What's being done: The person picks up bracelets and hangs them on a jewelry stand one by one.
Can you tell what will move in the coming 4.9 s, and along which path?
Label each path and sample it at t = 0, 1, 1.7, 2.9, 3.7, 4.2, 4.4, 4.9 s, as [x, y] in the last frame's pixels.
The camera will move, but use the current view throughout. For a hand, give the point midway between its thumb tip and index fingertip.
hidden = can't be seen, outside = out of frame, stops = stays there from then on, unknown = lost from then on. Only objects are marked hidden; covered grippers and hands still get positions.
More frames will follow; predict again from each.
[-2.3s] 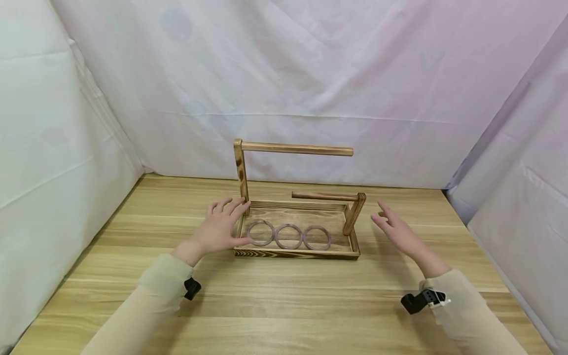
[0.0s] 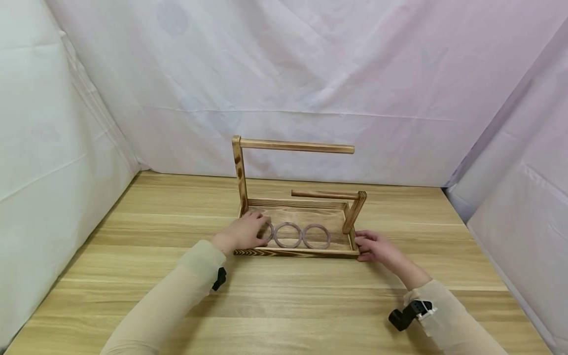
pale purple bangle: [261, 232] [264, 227] [267, 220] [271, 212] [273, 205] [274, 201] [275, 201] [280, 199]
left hand: [270, 233] [273, 226] [276, 223] [278, 212] [279, 205] [280, 201] [280, 201] [285, 198]

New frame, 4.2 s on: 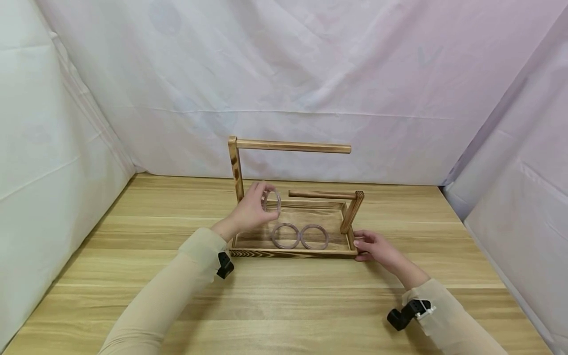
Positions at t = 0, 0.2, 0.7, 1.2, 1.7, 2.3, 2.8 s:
pale purple bangle: [272, 202] [272, 202] [278, 200] [284, 198] [290, 197] [296, 196] [301, 194]
left hand: [278, 202] [277, 201] [282, 199] [288, 197] [295, 196] [302, 194] [308, 193]

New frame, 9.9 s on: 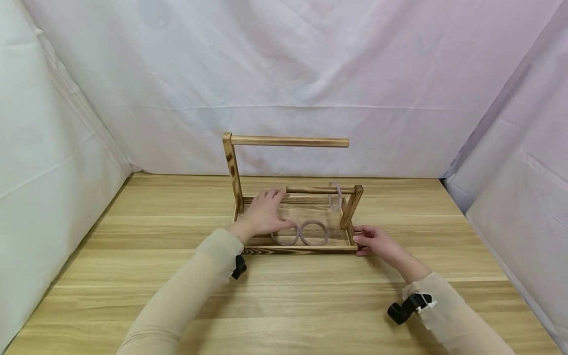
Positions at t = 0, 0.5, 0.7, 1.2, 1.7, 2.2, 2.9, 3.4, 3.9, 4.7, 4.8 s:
pale purple bangle: [285, 233] [285, 233] [285, 233] [285, 233] [286, 231] [286, 228] [284, 220] [282, 215] [280, 209] [279, 203] [279, 201]
left hand: [292, 209] [294, 221] [294, 223] [295, 230] [295, 235] [294, 229] [290, 220] [288, 215] [285, 208] [284, 202] [284, 202]

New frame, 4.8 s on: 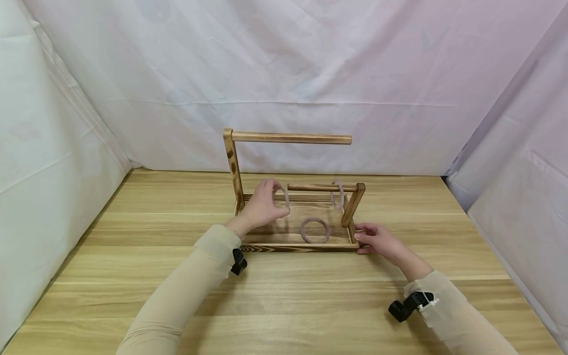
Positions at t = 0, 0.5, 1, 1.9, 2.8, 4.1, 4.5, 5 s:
pale purple bangle: [280, 199] [280, 196] [280, 195] [284, 191] [296, 188] [310, 187] [314, 189] [316, 190]
left hand: [285, 199] [283, 194] [285, 193] [289, 189] [301, 186] [316, 185] [319, 189] [320, 190]

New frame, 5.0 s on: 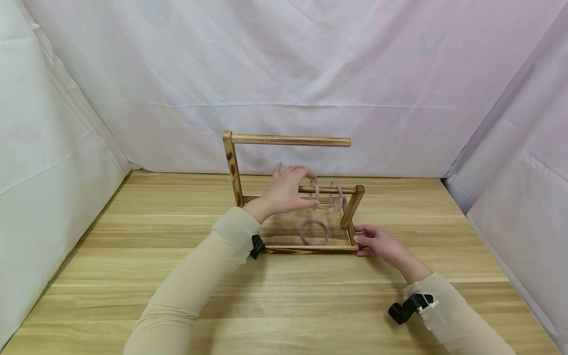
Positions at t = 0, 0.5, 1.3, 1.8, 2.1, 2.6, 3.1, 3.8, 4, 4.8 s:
left hand: [319, 192] [320, 191] [304, 192] [295, 200] [296, 209] [307, 223] [318, 230] [324, 234] [324, 235] [322, 231]

